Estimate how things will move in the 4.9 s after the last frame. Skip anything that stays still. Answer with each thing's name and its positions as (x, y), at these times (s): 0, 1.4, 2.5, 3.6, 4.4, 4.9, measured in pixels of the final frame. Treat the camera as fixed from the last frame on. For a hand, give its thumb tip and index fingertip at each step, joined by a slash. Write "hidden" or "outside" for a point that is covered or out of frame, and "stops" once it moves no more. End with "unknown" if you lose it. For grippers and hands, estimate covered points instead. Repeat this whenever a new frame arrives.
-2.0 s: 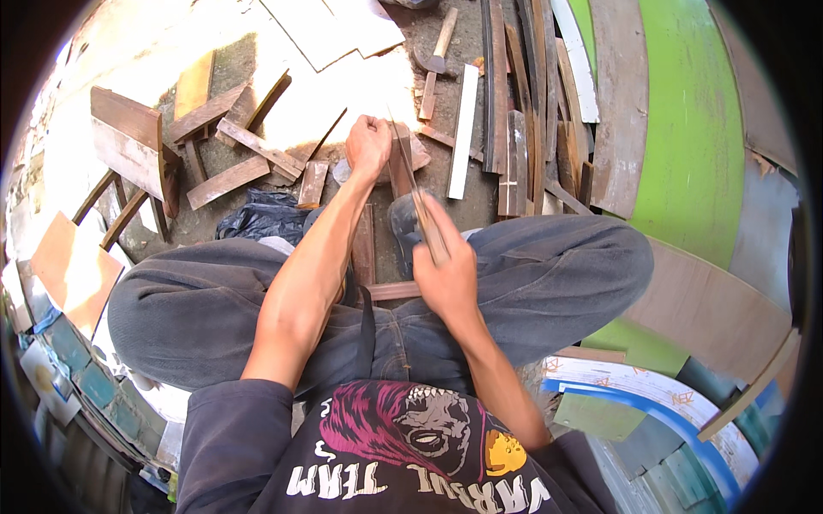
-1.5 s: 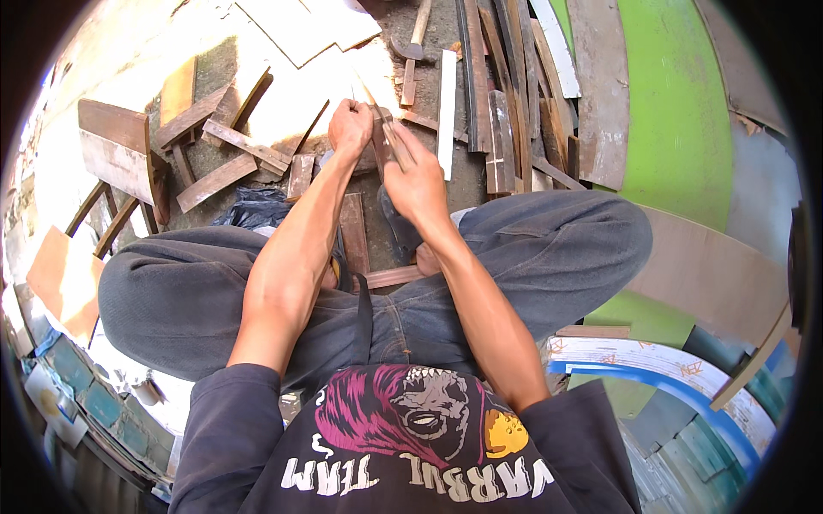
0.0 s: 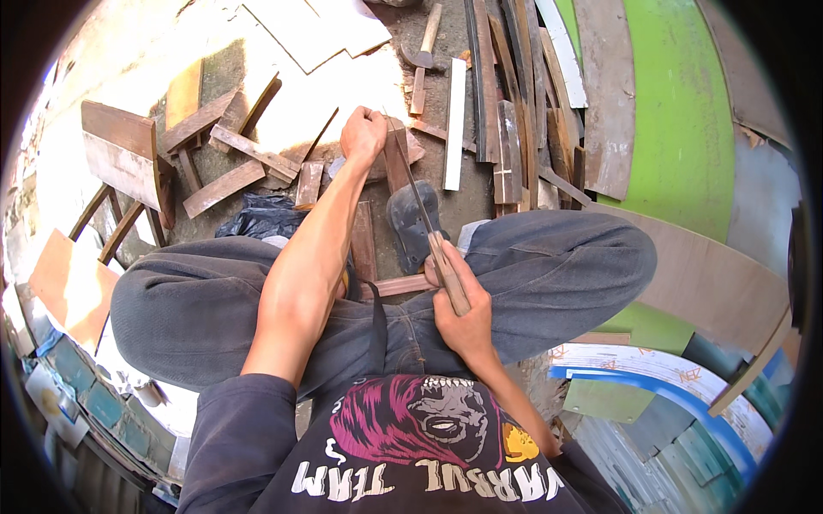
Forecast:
narrow hand saw with wooden handle: (426, 221) (404, 152) (414, 195) (398, 118) (403, 197) (395, 140)
right hand: (438, 274)/(438, 229) (421, 212)/(424, 171) (435, 262)/(436, 220) (409, 170)/(416, 133) (423, 257)/(422, 211) (410, 192)/(417, 153)

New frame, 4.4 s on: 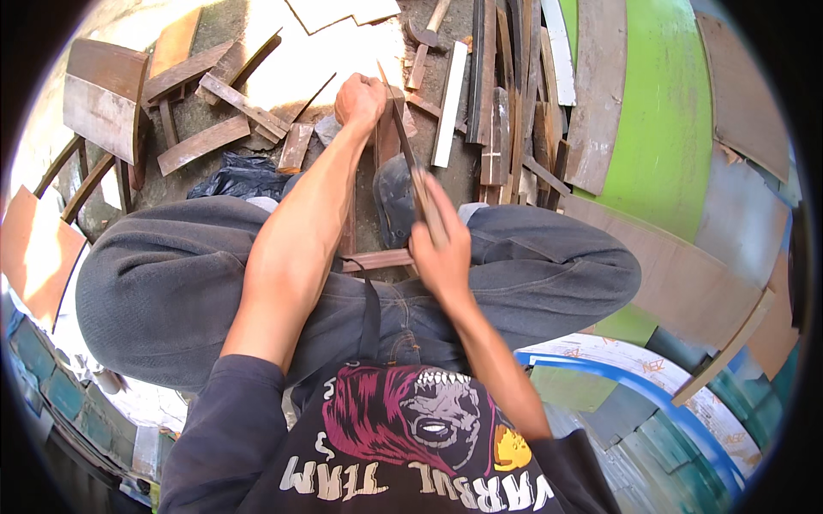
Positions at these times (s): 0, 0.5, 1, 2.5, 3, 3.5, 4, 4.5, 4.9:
narrow hand saw with wooden handle: (410, 162) (407, 105) (402, 96) (412, 193) (414, 193) (401, 157) (391, 100) (387, 143) (388, 127)
left hand: (374, 83)/(367, 89) (392, 76)/(382, 87) (381, 78)/(372, 87) (360, 84)/(353, 95) (361, 85)/(356, 95) (364, 83)/(358, 94) (375, 87)/(368, 96) (363, 83)/(356, 93) (355, 75)/(356, 97)
right hand: (425, 225)/(429, 179) (416, 159)/(427, 122) (405, 141)/(416, 108) (435, 268)/(436, 221) (434, 262)/(437, 216) (416, 220)/(419, 177) (396, 155)/(408, 120) (395, 206)/(405, 161) (400, 177)/(404, 136)

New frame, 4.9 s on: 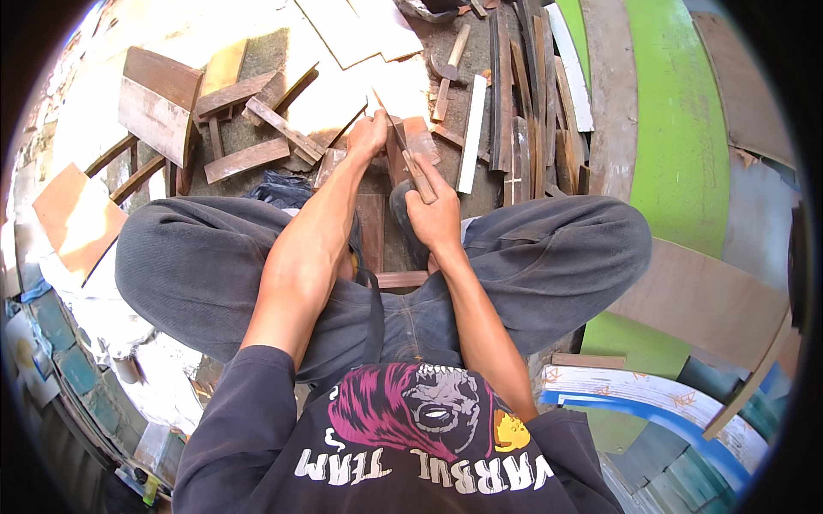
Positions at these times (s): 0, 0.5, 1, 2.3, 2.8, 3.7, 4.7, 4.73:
narrow hand saw with wooden handle: (403, 148) (422, 202) (419, 209) (413, 208) (406, 170) (397, 122) (406, 204) (411, 213)
left hand: (377, 107)/(381, 129) (363, 118)/(359, 130) (367, 120)/(364, 139) (365, 119)/(369, 138) (375, 118)/(380, 142) (384, 115)/(389, 140) (377, 121)/(379, 147) (377, 121)/(380, 147)
right hand: (415, 193)/(418, 156) (433, 263)/(443, 217) (438, 270)/(436, 224) (422, 266)/(427, 222) (423, 225)/(426, 186) (409, 181)/(415, 147) (419, 267)/(422, 222) (420, 265)/(423, 222)

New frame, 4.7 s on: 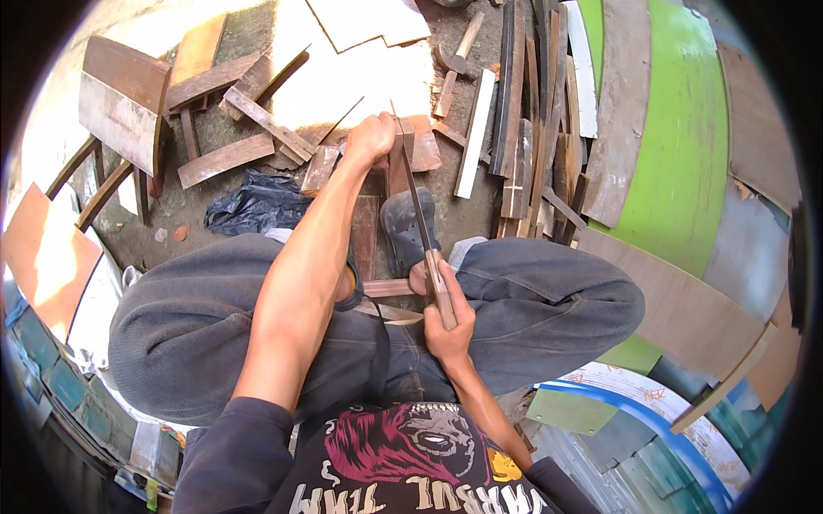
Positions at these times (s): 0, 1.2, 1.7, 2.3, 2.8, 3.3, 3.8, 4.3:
narrow hand saw with wooden handle: (423, 231) (420, 210) (422, 206) (412, 131) (414, 140) (470, 284) (555, 294) (538, 268)
left hand: (383, 112)/(382, 139) (384, 105)/(386, 135) (384, 104)/(387, 133) (388, 107)/(392, 128) (393, 102)/(401, 115) (386, 97)/(389, 106) (419, 133)/(394, 95) (436, 131)/(411, 87)
right hand: (429, 286)/(435, 242) (428, 268)/(435, 225) (434, 265)/(441, 224) (415, 196)/(427, 156) (410, 190)/(422, 151) (470, 350)/(489, 307) (542, 367)/(558, 327) (531, 341)/(545, 300)

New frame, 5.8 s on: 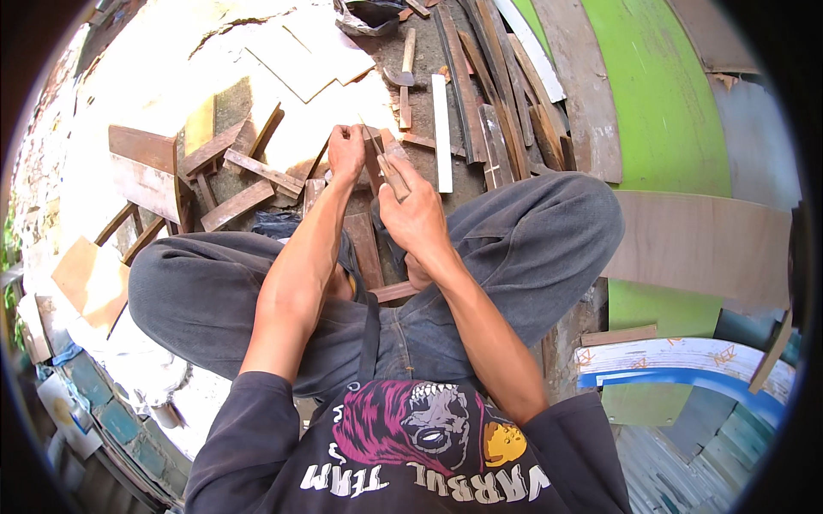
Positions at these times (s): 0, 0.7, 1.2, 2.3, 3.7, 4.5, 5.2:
narrow hand saw with wooden handle: (379, 154) (397, 222) (380, 166) (397, 220) (387, 176) (387, 183) (402, 221)
right hand: (391, 193)/(401, 164) (402, 253)/(407, 212) (396, 210)/(399, 176) (410, 258)/(416, 218) (398, 219)/(404, 188) (406, 228)/(408, 194) (413, 263)/(416, 225)

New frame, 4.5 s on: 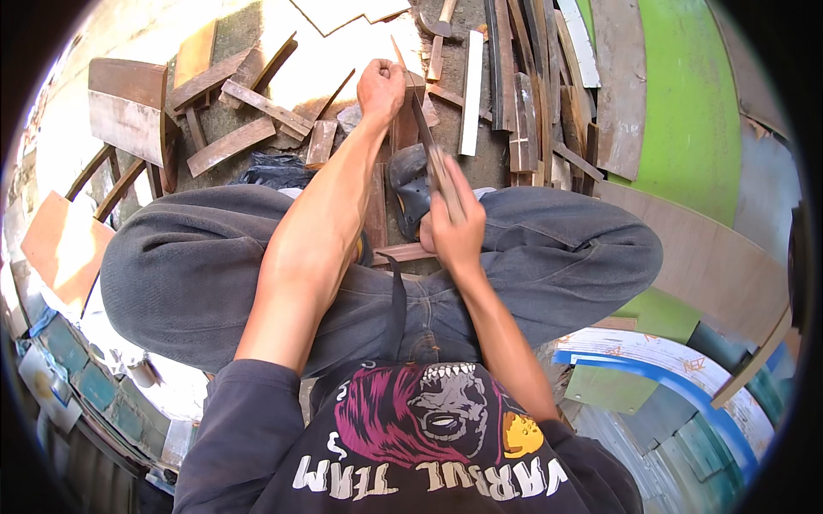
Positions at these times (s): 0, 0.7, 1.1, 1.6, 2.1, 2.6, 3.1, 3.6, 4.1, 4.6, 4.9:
narrow hand saw with wooden handle: (428, 141) (440, 187) (430, 181) (426, 166) (417, 94) (418, 123) (407, 112) (405, 115) (433, 180) (430, 196) (416, 125)
left hand: (399, 68)/(393, 74) (391, 65)/(386, 72) (393, 66)/(387, 74) (395, 65)/(390, 73) (396, 61)/(390, 67) (390, 64)/(379, 66) (378, 66)/(369, 72) (380, 64)/(366, 73) (387, 70)/(375, 80) (386, 70)/(378, 86) (397, 72)/(389, 89)
right hand: (442, 195)/(449, 158) (447, 236)/(456, 195) (440, 228)/(447, 187) (440, 216)/(446, 173) (429, 160)/(436, 123) (423, 180)/(435, 141) (406, 148)/(412, 122) (414, 140)/(415, 121) (455, 229)/(448, 204) (445, 220)/(440, 196) (435, 166)/(433, 148)

